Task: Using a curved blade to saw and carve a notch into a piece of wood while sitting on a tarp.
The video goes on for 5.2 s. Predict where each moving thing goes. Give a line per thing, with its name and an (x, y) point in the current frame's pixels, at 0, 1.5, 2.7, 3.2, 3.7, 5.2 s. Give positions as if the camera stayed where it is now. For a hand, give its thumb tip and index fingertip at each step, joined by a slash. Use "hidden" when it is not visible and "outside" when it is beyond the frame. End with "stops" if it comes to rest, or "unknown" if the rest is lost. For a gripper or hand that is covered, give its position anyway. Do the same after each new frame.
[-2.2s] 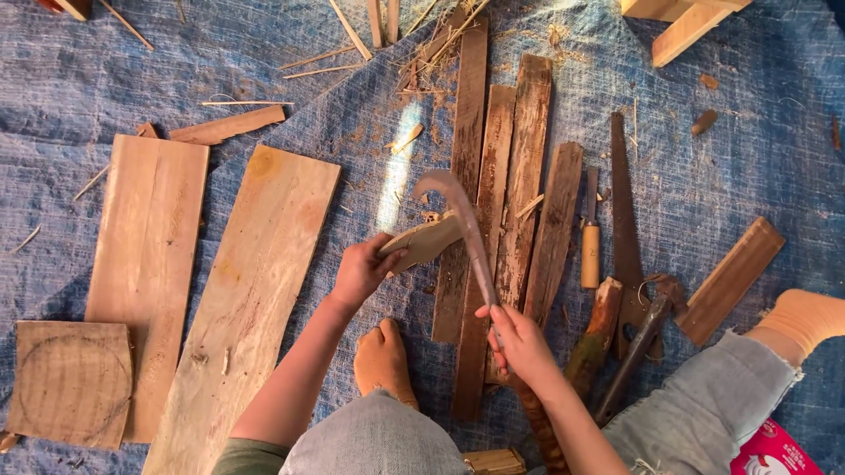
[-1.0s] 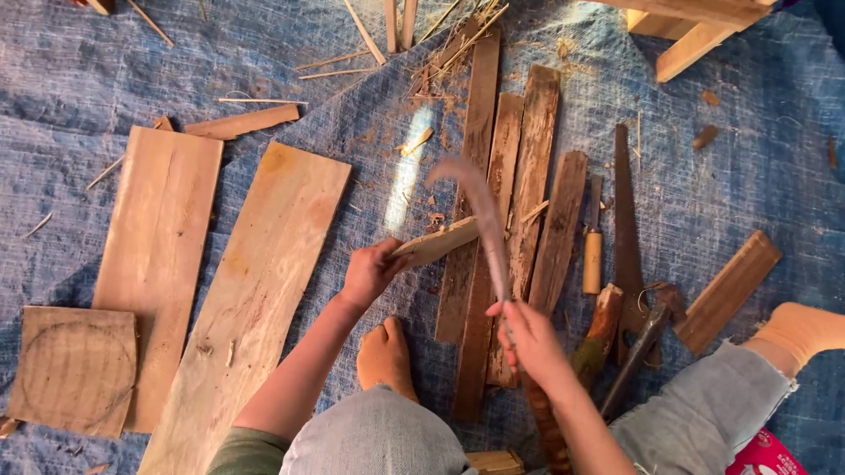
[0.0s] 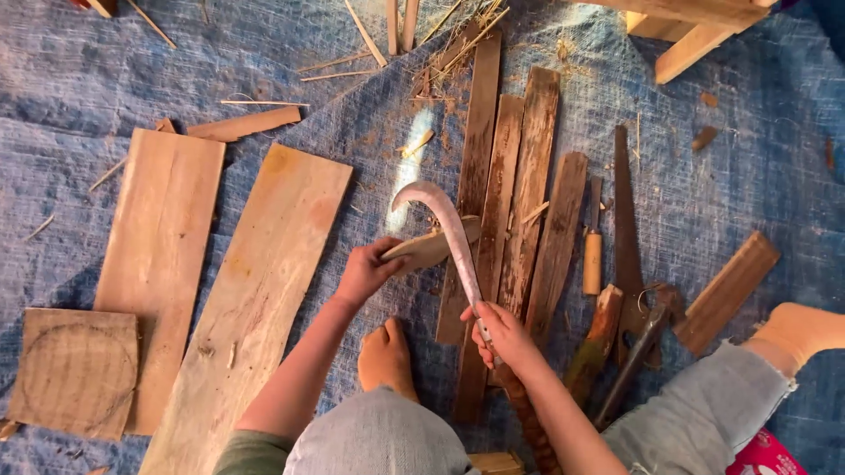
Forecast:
curved sickle with long wooden handle: (475, 298) (538, 265) (509, 288) (507, 290) (511, 296) (616, 292)
flat pale wood cutout with wavy edge: (430, 245) (467, 237) (464, 245) (463, 249) (467, 255) (477, 293)
left hand: (408, 262)/(406, 251) (435, 250)/(435, 239) (435, 259)/(437, 246) (436, 258)/(436, 248) (441, 260)/(438, 259) (447, 282)/(450, 272)
right hand: (482, 302)/(467, 318) (536, 280)/(521, 294) (507, 297)/(497, 314) (503, 299)/(494, 316) (510, 303)/(500, 324) (554, 248)/(545, 247)

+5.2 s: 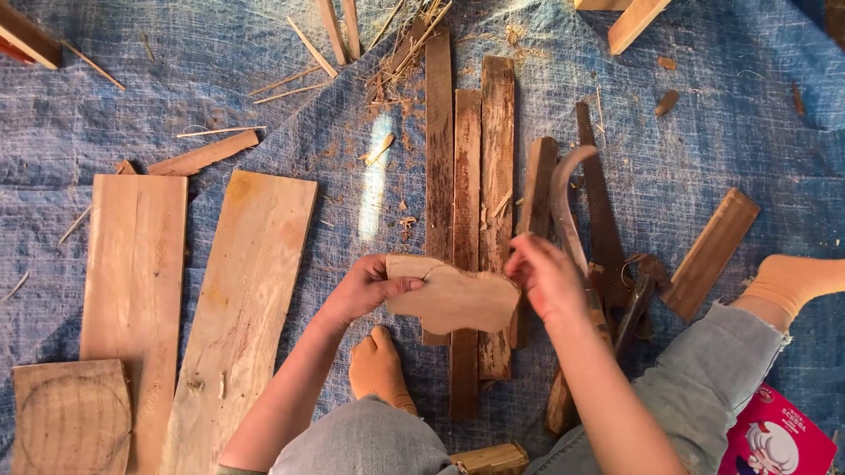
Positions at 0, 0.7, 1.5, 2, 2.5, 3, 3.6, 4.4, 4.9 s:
curved sickle with long wooden handle: (585, 274) (585, 274) (654, 406) (633, 352) (633, 352) (633, 352) (633, 352) (593, 290) (685, 303)
flat pale wood cutout with wavy edge: (452, 296) (453, 293) (438, 318) (531, 373) (568, 289) (527, 277) (497, 298) (491, 269) (490, 244)
left hand: (419, 289)/(422, 278) (422, 272)/(414, 269) (379, 290)/(374, 287) (570, 332)/(542, 297) (565, 227)/(560, 226) (535, 279)/(522, 265) (514, 288)/(499, 274) (491, 265)/(480, 259) (477, 242)/(478, 228)
right hand: (524, 239)/(515, 239) (520, 251)/(513, 263) outside (566, 402)/(591, 347) (598, 307)/(588, 298) (571, 253)/(564, 241) (546, 260)/(530, 258) (544, 285)/(559, 271) (662, 298)/(673, 279)

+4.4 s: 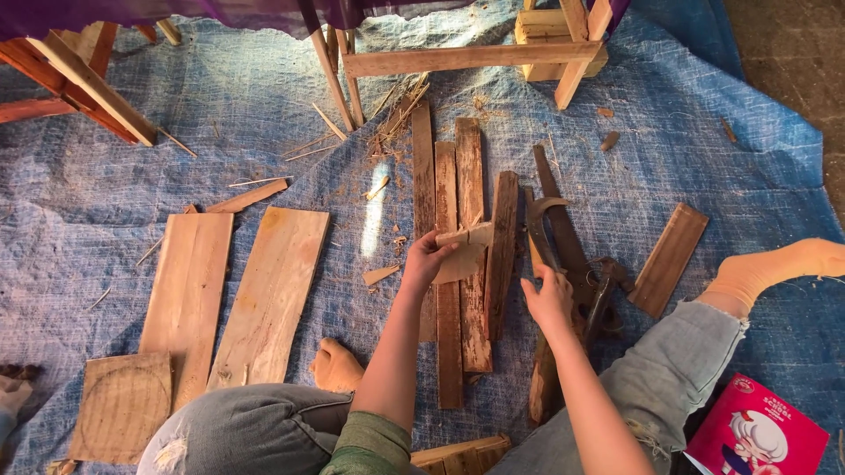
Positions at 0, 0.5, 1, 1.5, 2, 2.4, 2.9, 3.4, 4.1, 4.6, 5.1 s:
curved sickle with long wooden handle: (552, 264) (616, 251) (610, 200) (543, 237) (539, 252) (536, 257) (533, 254) (553, 231) (543, 244) (529, 266) (537, 264)
flat pale wood cutout with wavy edge: (462, 251) (468, 242) (471, 210) (450, 226) (447, 223) (444, 225) (481, 256) (504, 228) (456, 222) (441, 220) (451, 203)
left hand: (461, 246)/(452, 244) (456, 240)/(457, 231) (462, 208)/(457, 214) (439, 228)/(439, 214) (440, 223)/(436, 213) (437, 218)/(433, 204) (456, 230)/(454, 220) (550, 299)/(519, 224) (446, 224)/(441, 204) (432, 212)/(429, 200) (440, 201)/(435, 186)
right hand: (521, 278)/(536, 269) (610, 262)/(624, 252) (596, 208)/(615, 218) (537, 245)/(545, 260) (539, 261)/(538, 275) (533, 263)/(532, 267) (518, 273)/(524, 268) (533, 246)/(543, 246) (534, 251)/(537, 272) (527, 268)/(537, 268) (531, 267)/(538, 275)

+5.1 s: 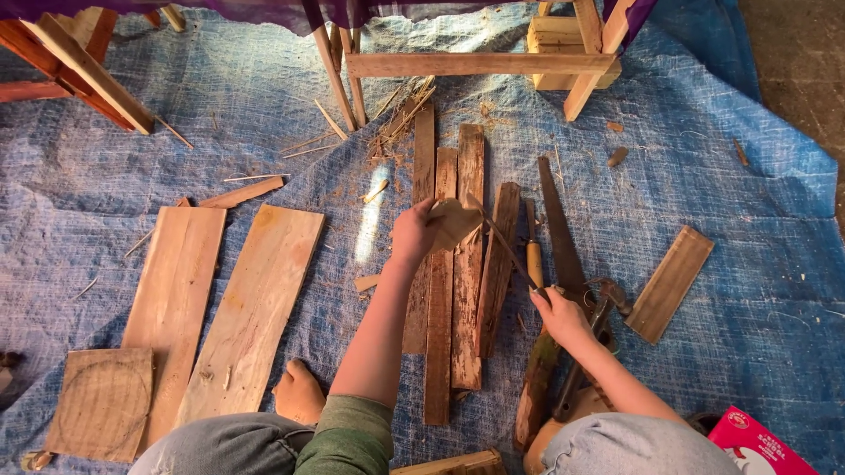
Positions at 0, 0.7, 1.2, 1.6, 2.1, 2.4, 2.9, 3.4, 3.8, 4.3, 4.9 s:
curved sickle with long wooden handle: (539, 292) (512, 280) (479, 271) (498, 262) (502, 264) (496, 274) (510, 280) (505, 283) stops
flat pale wood cutout with wavy edge: (454, 223) (452, 264) (424, 263) (410, 239) (443, 287) (427, 253) (438, 231) stops
short dark weathered wooden slat: (496, 269) (490, 275) (462, 264) (448, 274) (436, 254) stops
left hand: (443, 221)/(438, 206) (438, 254)/(430, 241) (410, 254)/(404, 241) (374, 223)/(365, 220) (426, 294)/(411, 284) (405, 249)/(400, 235) (428, 225)/(425, 213) stops
right hand: (532, 293)/(539, 301) (494, 291)/(501, 292) (468, 284)/(479, 263) (484, 272)/(489, 263) (487, 276)/(490, 255) (483, 280)/(495, 299) (504, 287)/(511, 287) (504, 287)/(509, 282) stops

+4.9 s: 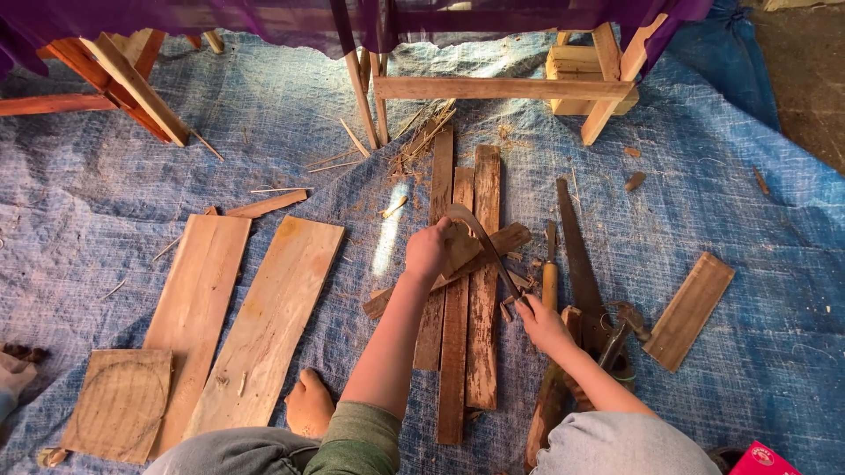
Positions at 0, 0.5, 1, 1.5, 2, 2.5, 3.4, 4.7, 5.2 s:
curved sickle with long wooden handle: (519, 297) (516, 294) (530, 280) (517, 289) (525, 289) (526, 295) (578, 292) (668, 265) (644, 300)
flat pale wood cutout with wavy edge: (459, 247) (460, 242) (462, 246) (462, 246) (461, 247) (463, 246) (482, 223) (568, 295) (463, 260)
left hand: (450, 243)/(446, 230) (451, 241)/(447, 230) (454, 242)/(451, 231) (455, 242)/(455, 228) (454, 243)/(451, 233) (454, 243)/(450, 233) (474, 245)/(474, 238) (549, 289)/(558, 272) (459, 248)/(462, 243)
right hand: (520, 300)/(523, 298) (517, 301)/(522, 293) (525, 285)/(530, 280) (517, 296)/(517, 296) (525, 296)/(527, 296) (522, 302)/(534, 297) (577, 301)/(565, 302) (639, 279)/(638, 268) (639, 309)/(635, 279)

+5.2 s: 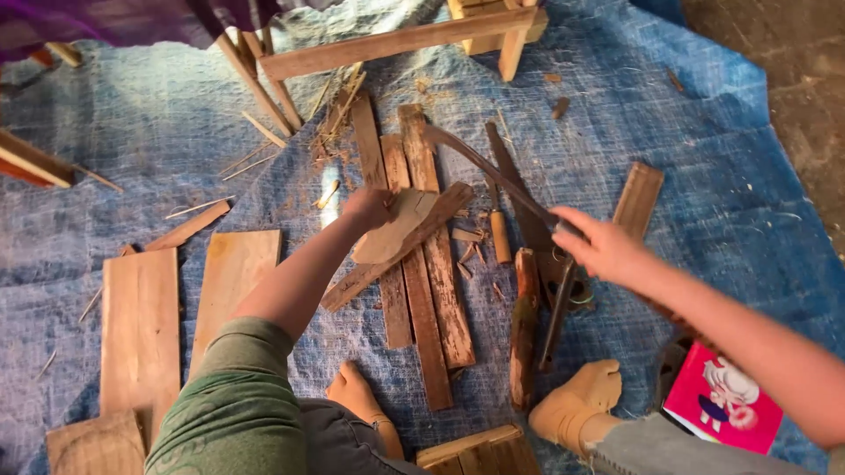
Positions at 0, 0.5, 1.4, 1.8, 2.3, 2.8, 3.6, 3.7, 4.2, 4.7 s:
curved sickle with long wooden handle: (561, 226) (691, 182) (496, 306) (487, 305) (481, 303) (476, 298) (448, 300) (450, 301) (444, 300) (478, 247)
flat pale wood cutout with wavy edge: (396, 226) (377, 251) (386, 269) (390, 269) (387, 264) (383, 271) (394, 294) (391, 290) (365, 265) (315, 256)
left hand: (389, 215)/(390, 209) (369, 242)/(364, 228) (373, 260)/(373, 246) (375, 256)/(376, 243) (363, 262)/(369, 256) (375, 262)/(378, 261) (380, 282)/(383, 291) (368, 278)/(375, 289) (359, 298)/(352, 254) (308, 276)/(303, 270)
right hand: (558, 236)/(551, 208) (675, 205)/(690, 159) (490, 319)/(486, 313) (481, 315)/(485, 312) (471, 310)/(481, 324) (471, 307)/(465, 306) (444, 305)/(444, 318) (444, 307)/(444, 318) (442, 305)/(440, 311) (450, 270)/(459, 241)

